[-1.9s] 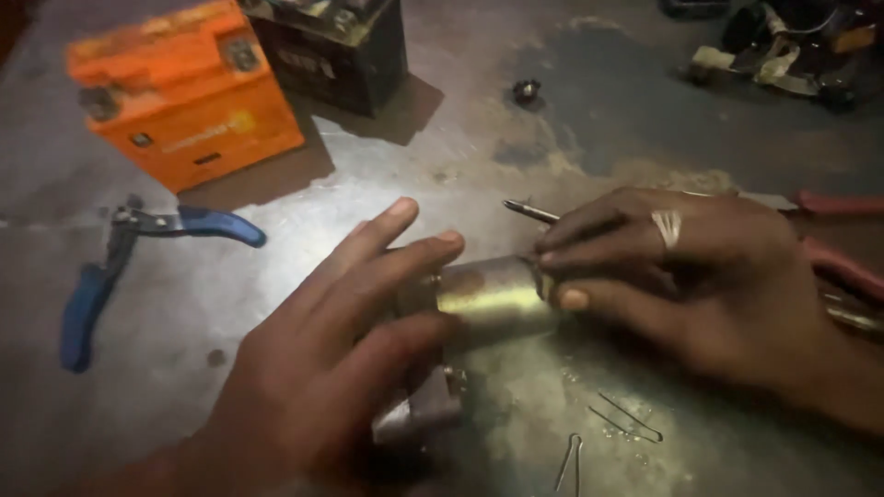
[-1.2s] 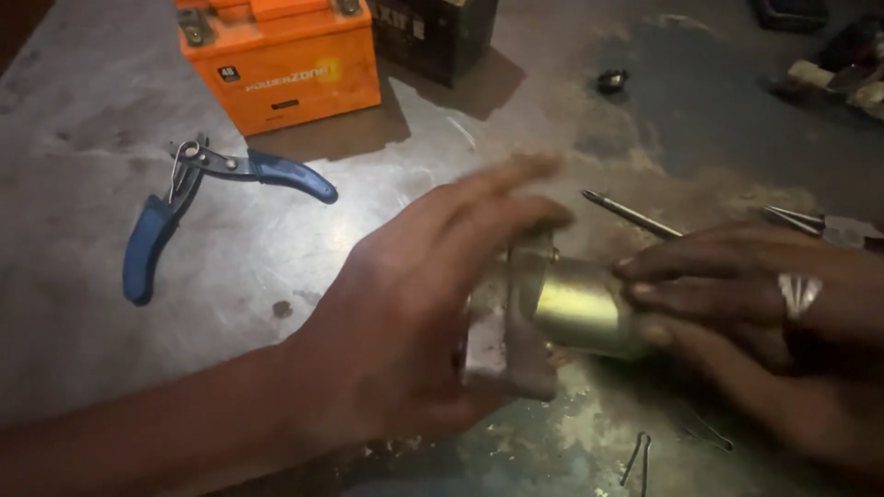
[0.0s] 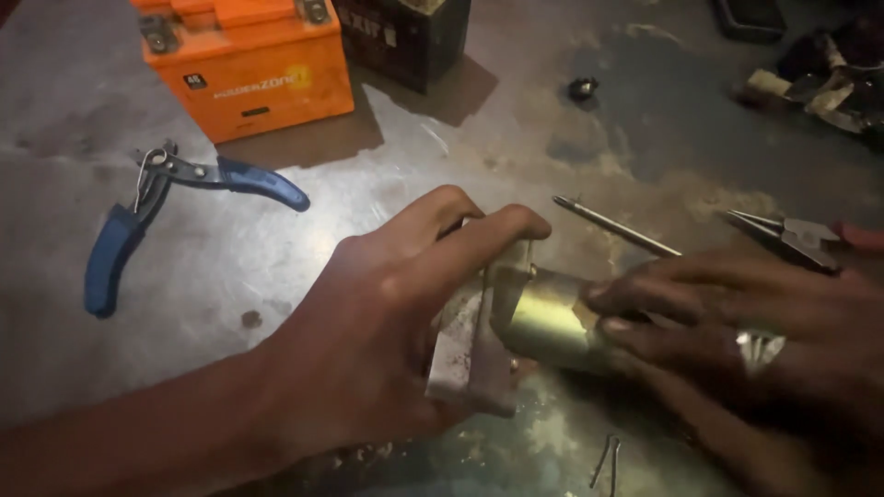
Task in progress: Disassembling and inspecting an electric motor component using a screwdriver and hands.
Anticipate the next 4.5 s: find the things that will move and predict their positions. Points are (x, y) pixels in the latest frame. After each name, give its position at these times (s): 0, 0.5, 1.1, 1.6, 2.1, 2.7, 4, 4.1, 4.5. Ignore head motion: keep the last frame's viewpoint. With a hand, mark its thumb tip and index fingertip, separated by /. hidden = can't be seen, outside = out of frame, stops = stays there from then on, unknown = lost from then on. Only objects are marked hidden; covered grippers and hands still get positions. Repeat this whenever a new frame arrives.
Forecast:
metal starter motor: (517, 318) (496, 308) (529, 317) (522, 311) (527, 312) (538, 318) (586, 345) stops
small piece of sandpaper: (586, 319) (591, 316) (596, 313) hidden hidden (624, 303) (622, 332) stops
left hand: (506, 400)/(541, 226) (503, 397)/(532, 216) (473, 312)/(533, 207) (504, 371)/(542, 210) (509, 385)/(541, 207) (517, 418)/(547, 214) (575, 333)/(612, 287) (569, 339)/(613, 287) (575, 348)/(614, 285)
right hand: (618, 367)/(589, 320) (585, 352)/(567, 307) (644, 374)/(594, 318) (592, 328)/(581, 285) (598, 308)/(591, 275) (655, 313)/(651, 309) (645, 342)/(609, 311) (651, 342)/(610, 311) (653, 343)/(613, 316)

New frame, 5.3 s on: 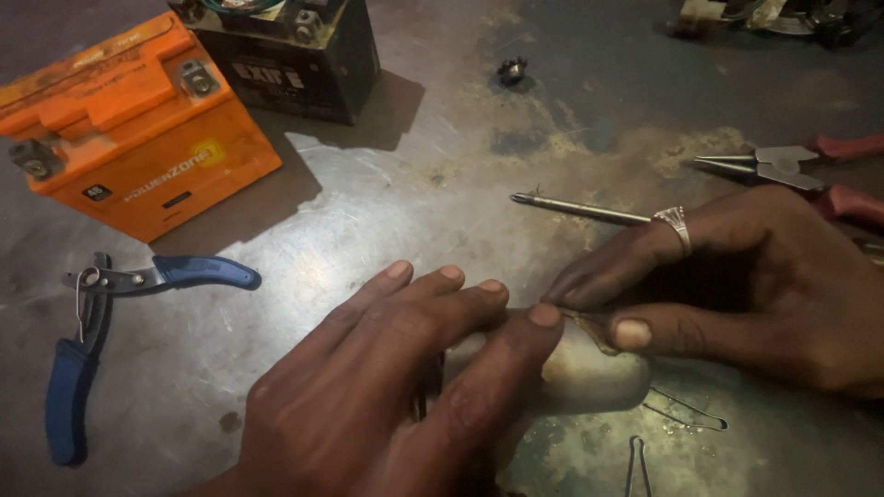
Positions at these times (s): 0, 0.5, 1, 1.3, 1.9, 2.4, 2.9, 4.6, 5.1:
metal starter motor: (550, 370) (549, 369) (544, 365) (542, 366) (515, 360) (496, 351) (522, 356) (478, 320) (478, 338)
small piece of sandpaper: (593, 331) (594, 329) (591, 323) (590, 324) (583, 310) (584, 314) (569, 338) hidden hidden
left hand: (532, 392)/(541, 300) (536, 403)/(540, 301) (528, 395)/(535, 293) (527, 392)/(534, 295) (511, 374)/(513, 268) (517, 459)/(488, 238) (495, 338)/(498, 238) (452, 331)/(467, 213) (440, 342)/(461, 217)
right hand: (626, 336)/(576, 320) (626, 335)/(580, 319) (621, 330)/(583, 312) (623, 329)/(582, 314) (617, 316)/(584, 301) (611, 321)/(589, 304) (622, 340)/(593, 312) unknown

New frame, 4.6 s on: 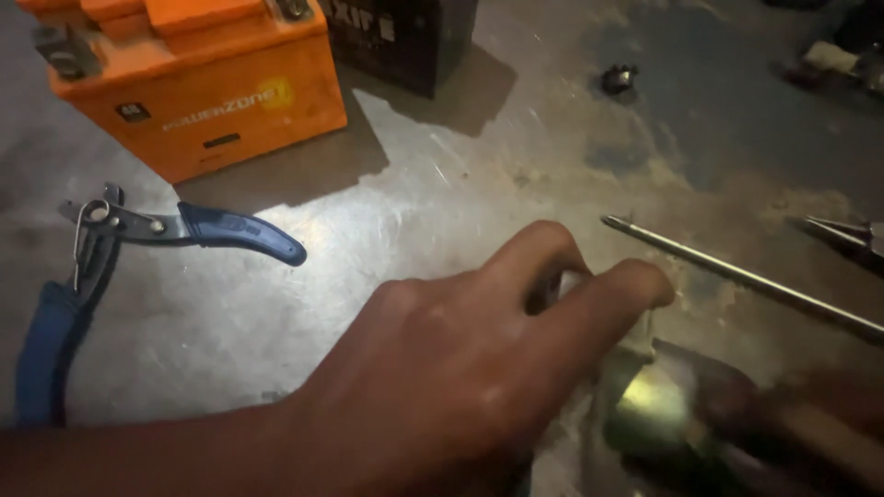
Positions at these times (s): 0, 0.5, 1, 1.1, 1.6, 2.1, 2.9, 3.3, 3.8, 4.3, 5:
metal starter motor: (624, 398) (578, 399) (600, 407) (606, 410) (604, 403) (592, 415) (575, 355) (584, 363) (578, 371) (582, 358) (585, 371)
left hand: (570, 394)/(640, 265) (552, 403)/(633, 268) outside/(636, 276) outside/(637, 275) outside/(646, 273) outside/(630, 277) (572, 473)/(599, 242) (542, 459)/(604, 246) (555, 483)/(615, 261) (569, 483)/(621, 253) outside/(620, 253)

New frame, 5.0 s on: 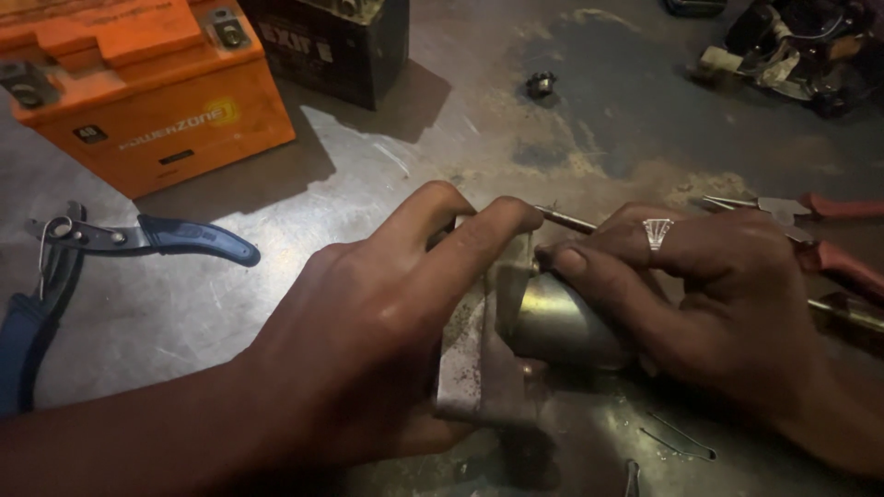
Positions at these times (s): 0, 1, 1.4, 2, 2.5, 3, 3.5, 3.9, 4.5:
metal starter motor: (517, 318) (508, 315) (512, 320) (514, 324) (494, 318) (509, 321) (515, 326) (513, 325) (507, 326)
small piece of sandpaper: hidden hidden hidden hidden (532, 315) (542, 302) (630, 319) (629, 323) (577, 334)
left hand: (516, 426)/(525, 206) (522, 415)/(522, 211) (531, 429)/(528, 222) (518, 425)/(523, 217) (529, 414)/(515, 208) (517, 431)/(527, 230) (514, 425)/(521, 246) (513, 426)/(519, 239) (515, 430)/(513, 238)
right hand: (572, 267)/(566, 267) (551, 333)/(546, 248) (553, 336)/(554, 256) (558, 335)/(554, 250) (552, 358)/(543, 291) (577, 322)/(561, 284) (658, 328)/(638, 306) (661, 336)/(634, 309) (604, 365)/(591, 324)

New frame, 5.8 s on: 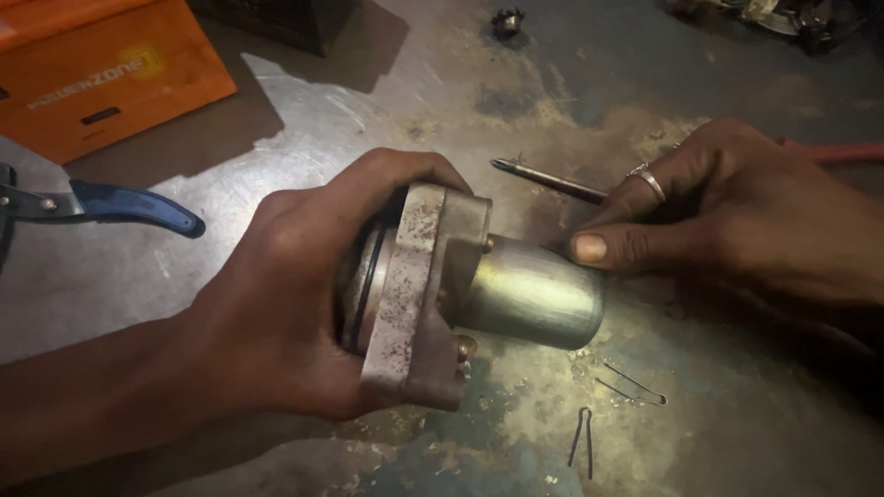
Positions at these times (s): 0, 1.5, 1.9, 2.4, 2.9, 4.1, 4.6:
left hand: (462, 384)/(466, 190) (462, 386)/(461, 188) (461, 400)/(460, 188) (465, 390)/(462, 189) (463, 389)/(461, 191) (459, 400)/(454, 182) (462, 404)/(457, 186)
right hand: (582, 258)/(590, 269) (579, 262)/(577, 262) (588, 260)/(585, 266) (587, 259)/(583, 264) (588, 260)/(583, 264) (500, 314)/(508, 274) (508, 319)/(503, 278)

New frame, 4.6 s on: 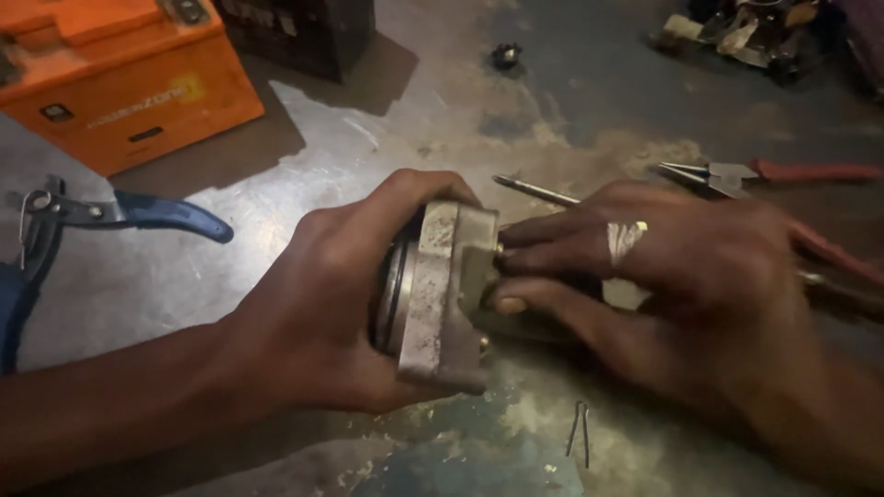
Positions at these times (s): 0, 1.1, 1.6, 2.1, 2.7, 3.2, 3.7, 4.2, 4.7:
metal starter motor: (472, 293) (474, 300) (482, 306) (482, 298) (481, 290) (473, 266) (498, 283) (489, 300) (480, 294)
right hand: (515, 319)/(512, 281) (531, 329)/(516, 289) (534, 345)/(514, 310) unknown

